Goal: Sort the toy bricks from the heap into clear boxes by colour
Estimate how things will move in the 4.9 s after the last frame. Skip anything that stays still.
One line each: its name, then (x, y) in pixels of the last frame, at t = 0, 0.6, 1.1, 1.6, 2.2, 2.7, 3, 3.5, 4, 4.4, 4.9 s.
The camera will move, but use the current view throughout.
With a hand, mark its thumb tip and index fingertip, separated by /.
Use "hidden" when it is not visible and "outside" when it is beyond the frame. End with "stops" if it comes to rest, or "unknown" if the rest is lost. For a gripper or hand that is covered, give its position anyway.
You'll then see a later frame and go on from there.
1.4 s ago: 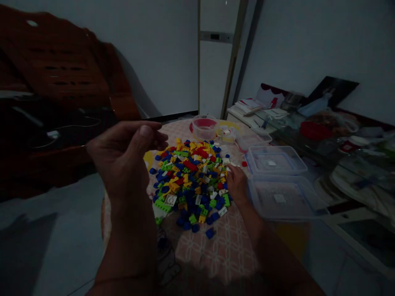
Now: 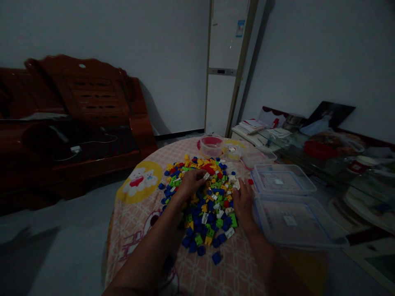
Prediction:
small white brick: (206, 176) (205, 173) (204, 175) (205, 174) (205, 174) (199, 172) (193, 170) (201, 181) hidden hidden hidden
left hand: (203, 181)/(208, 175) (203, 178)/(204, 171) (203, 179)/(206, 173) (203, 178)/(205, 172) (202, 178)/(205, 172) (197, 175)/(199, 169) (192, 174)/(193, 168) (199, 178)/(201, 173) (186, 163)/(184, 160) (194, 181)/(196, 173) (187, 173)/(184, 168)
right hand: (235, 189)/(236, 179) (230, 190)/(226, 184) (243, 189)/(238, 181) (236, 191)/(232, 188) (229, 199)/(226, 190) (229, 198)/(225, 189) (232, 196)/(226, 186) (232, 197)/(227, 185) (232, 195)/(227, 186) (235, 195)/(229, 185) (234, 193)/(227, 190)

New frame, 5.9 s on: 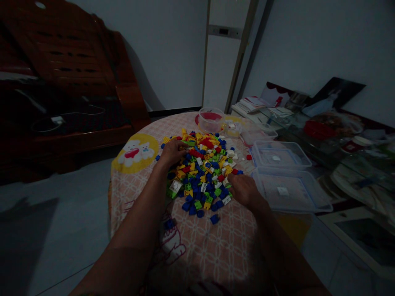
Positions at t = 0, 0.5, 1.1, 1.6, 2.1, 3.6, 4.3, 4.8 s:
green brick: hidden hidden (229, 176) (234, 171) (264, 185) stops
green brick: hidden hidden hidden hidden hidden hidden (222, 175) (270, 173)
right hand: (232, 186)/(227, 184) (230, 187)/(224, 183) (231, 180)/(225, 176) (235, 174)/(232, 170) (265, 170)/(259, 167) (219, 191)/(218, 191) (223, 181)/(220, 183) (275, 170)/(270, 168)

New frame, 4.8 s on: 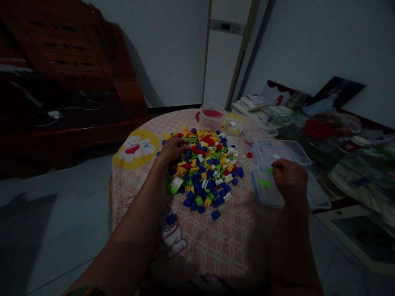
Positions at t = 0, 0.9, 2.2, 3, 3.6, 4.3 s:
green brick: (271, 170) (277, 177) stops
green brick: hidden hidden (234, 164) (272, 176) stops
right hand: (276, 168)/(271, 166) (220, 171)/(216, 161) (233, 166)/(227, 160) (230, 169)/(223, 168) (226, 173)/(223, 174) (226, 176)/(226, 179)

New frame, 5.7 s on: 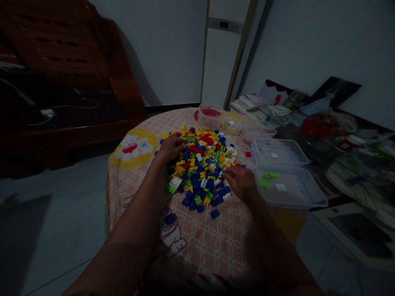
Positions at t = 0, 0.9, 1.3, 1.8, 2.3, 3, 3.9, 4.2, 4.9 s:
green brick: hidden hidden hidden hidden hidden (248, 165) (263, 179) stops
blue brick: (170, 219) (161, 227) hidden hidden hidden hidden hidden hidden hidden
left hand: (188, 147)/(187, 146) (161, 127)/(163, 122) (167, 128)/(168, 126) (179, 142)/(181, 139) (182, 145)/(183, 143) stops
right hand: (224, 174)/(222, 175) (155, 236)/(158, 218) (173, 203)/(175, 208) (215, 171)/(211, 174) (227, 174)/(223, 175) (247, 165)/(243, 164) (219, 179)/(211, 177) (231, 176)/(223, 173) (220, 179)/(218, 179)

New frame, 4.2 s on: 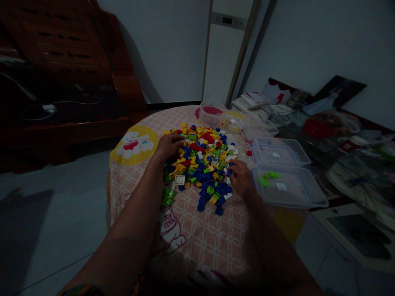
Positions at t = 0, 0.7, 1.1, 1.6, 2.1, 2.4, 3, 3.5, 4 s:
green brick: hidden (222, 175) (253, 162) (268, 178) hidden hidden hidden hidden hidden
green brick: hidden hidden hidden hidden (223, 159) (223, 159) (251, 159) (262, 172) (273, 185)
right hand: (232, 175)/(224, 172) (221, 177)/(218, 177) (251, 164)/(250, 162) (234, 166)/(229, 166) (220, 169)/(216, 168) (221, 168)/(217, 168) (252, 162)/(248, 160) (244, 164)/(239, 161) (212, 176)/(206, 175)

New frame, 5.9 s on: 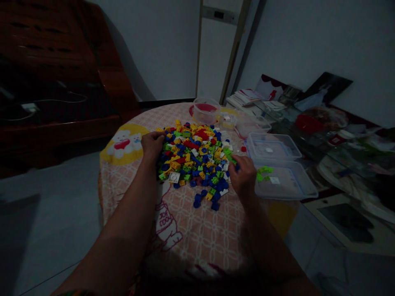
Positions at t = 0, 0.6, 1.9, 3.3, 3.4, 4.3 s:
large green brick: (230, 156) hidden hidden (264, 179) stops
green brick: hidden hidden (241, 162) (257, 168) stops
right hand: (232, 162)/(228, 157) (251, 160)/(249, 159) (243, 163)/(239, 159) (225, 169)/(218, 164) (223, 169)/(217, 162) (220, 169)/(214, 168)

